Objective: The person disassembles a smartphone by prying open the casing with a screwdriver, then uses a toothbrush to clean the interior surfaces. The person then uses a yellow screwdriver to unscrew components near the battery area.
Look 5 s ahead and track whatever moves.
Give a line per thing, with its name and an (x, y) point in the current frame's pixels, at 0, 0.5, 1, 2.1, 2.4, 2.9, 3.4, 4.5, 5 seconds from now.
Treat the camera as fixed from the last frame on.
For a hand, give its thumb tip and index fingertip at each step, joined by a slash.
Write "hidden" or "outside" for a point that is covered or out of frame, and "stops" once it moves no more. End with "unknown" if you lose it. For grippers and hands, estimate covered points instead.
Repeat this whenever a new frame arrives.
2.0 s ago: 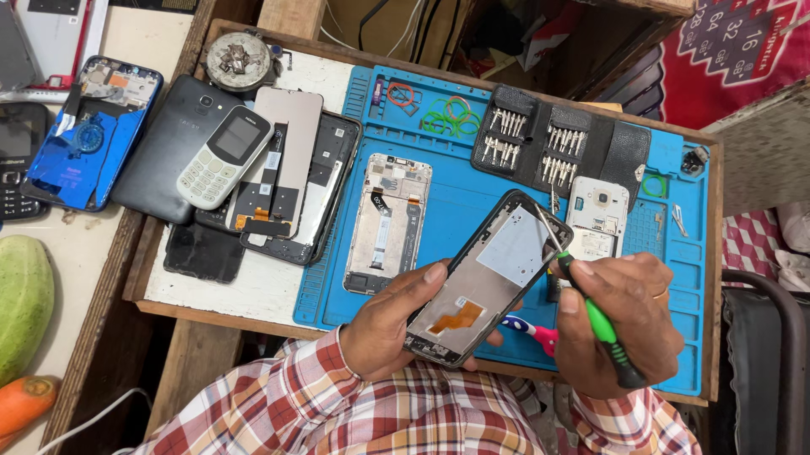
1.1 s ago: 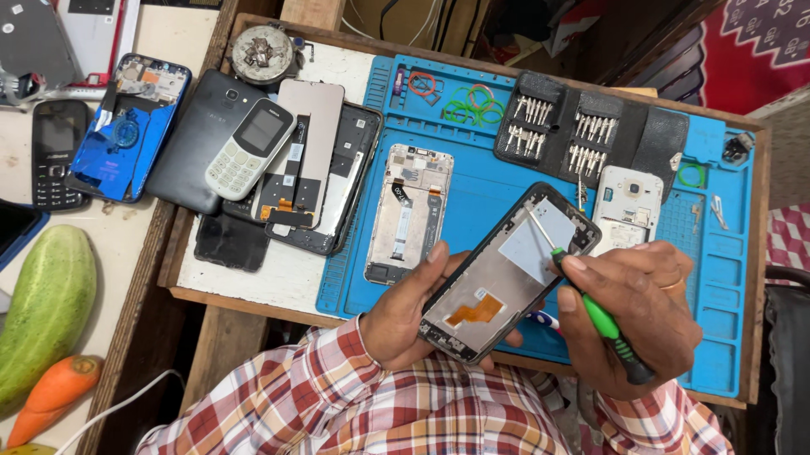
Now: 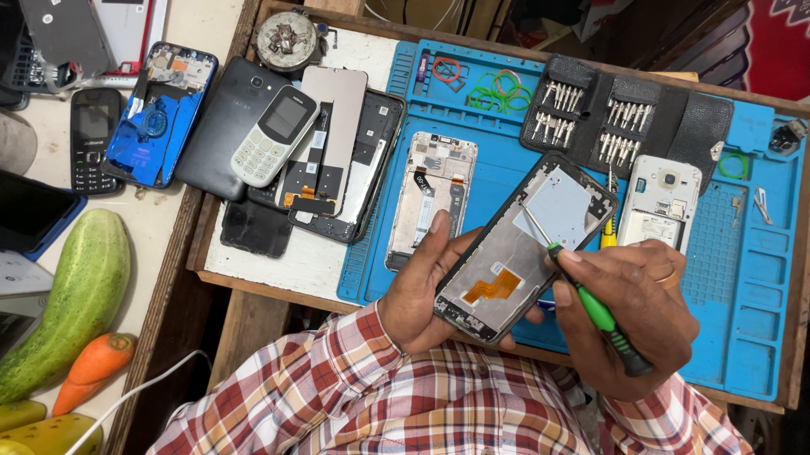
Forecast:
black smartphone frame with orange flex cable: (526, 249) (530, 254) (530, 253) (526, 251) (527, 251) (526, 250) (523, 241) (509, 233) (510, 231)
green and black screwdriver: (592, 306) (613, 289) (610, 294) (595, 307) (593, 305) (591, 309) (552, 336) (514, 369) (510, 370)
left hand: (435, 211)/(531, 231) (440, 216)/(534, 237) (439, 216)/(532, 237) (440, 217)/(528, 233) (442, 217)/(528, 233) (440, 217)/(530, 235) (437, 211)/(518, 229) (416, 203)/(511, 216) (409, 202)/(503, 213)
right hand: (562, 281)/(569, 258) (584, 265)/(595, 241) (578, 267)/(590, 244) (567, 278)/(575, 258) (566, 278)/(573, 258) (563, 280)/(571, 261) (523, 311)/(527, 286) (481, 346)/(478, 327) (477, 350)/(476, 331)

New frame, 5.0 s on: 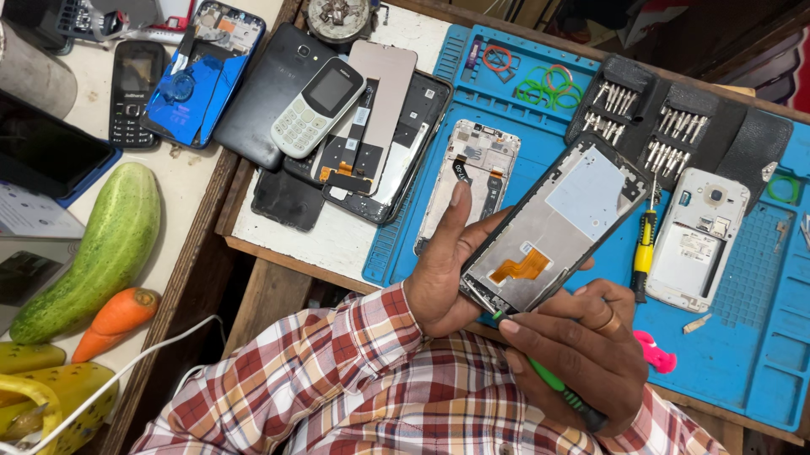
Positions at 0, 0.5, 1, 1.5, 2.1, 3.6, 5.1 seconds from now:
black smartphone frame with orange flex cable: (557, 229) (565, 238) (573, 247) (580, 256) (581, 260) (578, 248) (563, 228)
green and black screwdriver: (544, 372) (566, 366) (605, 355) (667, 332) (679, 328) (746, 311) (561, 372)
left hand: (455, 188)/(549, 209) (462, 194)/(556, 223) (470, 204)/(563, 232) (479, 215)/(575, 243) (479, 216)/(576, 244) (491, 227)/(574, 239) (458, 191)/(564, 213)
right hand: (510, 347)/(514, 328) (527, 336)/(532, 318) (568, 325)/(576, 308) (632, 303)/(643, 281) (648, 297)/(660, 277) (714, 272)/(724, 258) (531, 364)/(524, 332)

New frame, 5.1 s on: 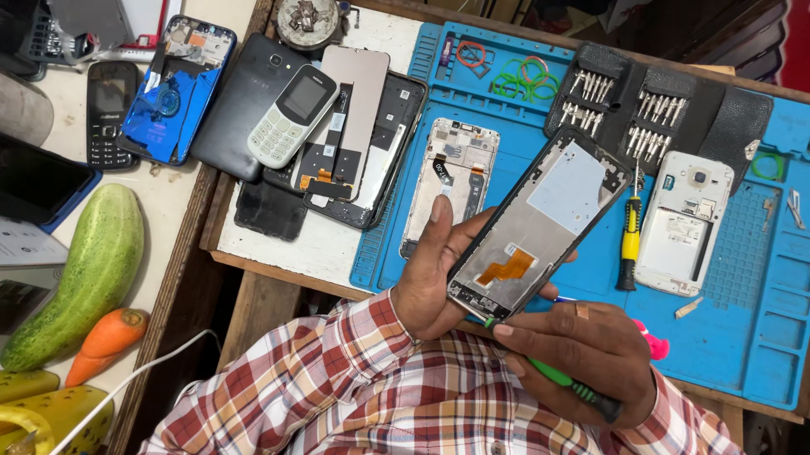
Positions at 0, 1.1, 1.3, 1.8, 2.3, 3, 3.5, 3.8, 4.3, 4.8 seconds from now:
black smartphone frame with orange flex cable: (539, 224) (545, 231) (539, 222) (507, 196) (497, 190) (467, 182) (462, 198) (465, 195) (475, 195) (497, 201)
green and black screwdriver: (544, 368) (583, 356) (590, 355) (592, 342) (592, 343) (580, 350) (548, 343) (572, 345) (553, 363) (609, 333)
left hand: (434, 195)/(541, 208) (440, 202)/(541, 215) (436, 202)/(537, 204) (465, 234)/(517, 209) (450, 222)/(514, 205) (429, 195)/(496, 173) (446, 202)/(511, 203) (459, 216)/(518, 208) (485, 259)/(520, 208) (492, 286)/(526, 210)
right hand: (516, 361)/(506, 330) (547, 353)/(539, 337) (557, 354)/(545, 334) (564, 334)/(558, 307) (558, 329)/(557, 305) (553, 320)/(557, 303) (529, 313)/(533, 292) (547, 315)/(550, 297) (530, 341)/(528, 323) (560, 310)/(570, 291)

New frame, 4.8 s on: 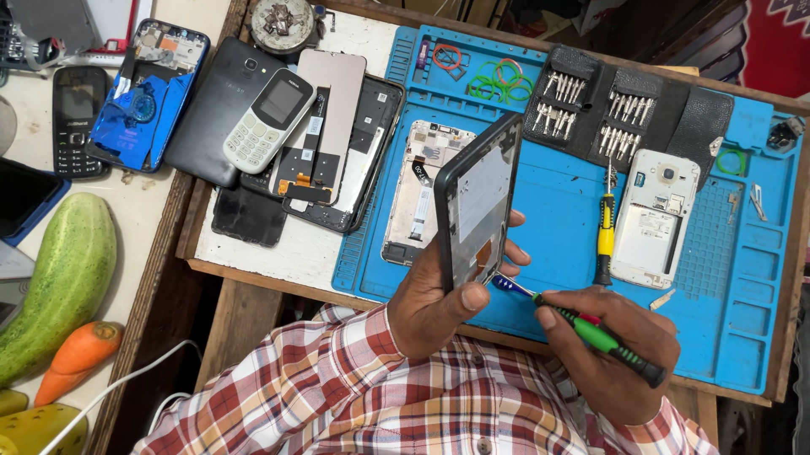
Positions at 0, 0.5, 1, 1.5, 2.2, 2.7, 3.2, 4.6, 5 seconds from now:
black smartphone frame with orange flex cable: (480, 206) (488, 207) (496, 213) (491, 213) (488, 212) (507, 221) (516, 225) (498, 215) (485, 211)
green and black screwdriver: (591, 332) (588, 344) (586, 354) (588, 345) (589, 341) (588, 330) (607, 318) (560, 387) (573, 361)
left hand: (477, 291)/(508, 213) (482, 295)/(512, 218) (487, 303)/(517, 220) (480, 299)/(513, 220) (457, 297)/(510, 225) (460, 285)/(519, 234) (468, 284)/(525, 230) (458, 272)/(512, 222) (447, 270)/(504, 217)
right hand: (544, 311)/(553, 292) (546, 319)/(552, 309) (542, 328)/(551, 320) (549, 319)/(555, 315) (546, 320)/(547, 315) (547, 318)/(540, 314) (563, 304)/(558, 301) (510, 358)/(526, 358) (529, 335)/(537, 332)

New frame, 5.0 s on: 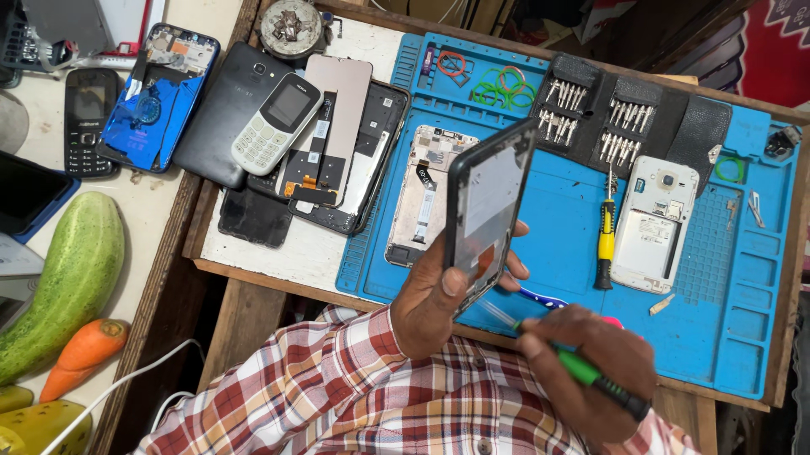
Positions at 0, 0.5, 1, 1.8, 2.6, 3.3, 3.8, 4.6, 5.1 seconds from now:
black smartphone frame with orange flex cable: (489, 215) (471, 211) (460, 208) (505, 222) (455, 203) (448, 205) (465, 206) stops
green and black screwdriver: (573, 364) (569, 364) (575, 351) (601, 331) (545, 364) (533, 351) (543, 354) (565, 353) (547, 351)
left hand: (451, 273)/(506, 221) (442, 264)/(495, 210) (430, 262)/(488, 208) (462, 271)/(516, 224) (431, 222)/(489, 205) (445, 239)/(486, 204) (468, 258)/(489, 210) (450, 240)/(491, 206) (450, 246)/(495, 208)
right hand: (529, 339)/(537, 335) (531, 332)/(535, 331) (536, 325)/(535, 322) (559, 313)/(555, 310) (515, 323)/(526, 319) (507, 312)/(517, 303) (514, 320)/(523, 320) (537, 305)/(543, 297) (519, 313)/(524, 292)

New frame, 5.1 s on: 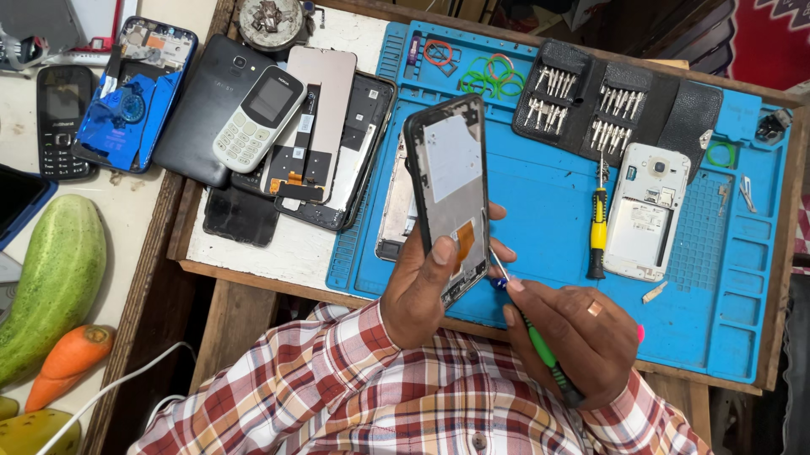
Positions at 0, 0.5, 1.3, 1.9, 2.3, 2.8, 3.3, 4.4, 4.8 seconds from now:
black smartphone frame with orange flex cable: (451, 197) (463, 201) (525, 212) (517, 206) (516, 206) (530, 227) (553, 267) (543, 248) (553, 261)
green and black screwdriver: (539, 343) (565, 345) (602, 325) (577, 325) (538, 340) (538, 368) (709, 322) (619, 356) (665, 334)
left hand: (438, 240)/(484, 200) (452, 249)/(488, 207) (456, 221)/(527, 232) (442, 208)/(521, 217) (448, 207)/(526, 214) (466, 216)/(536, 234) (493, 245)/(552, 284) (480, 229)/(537, 264) (492, 249)/(544, 278)
right hand: (510, 305)/(515, 284) (520, 312)/(522, 299) (554, 301)/(548, 294) (532, 306)/(533, 302) (493, 331)/(502, 306) (490, 341)/(498, 327) (655, 281)/(675, 274) (575, 328)/(588, 305) (622, 305)/(648, 280)

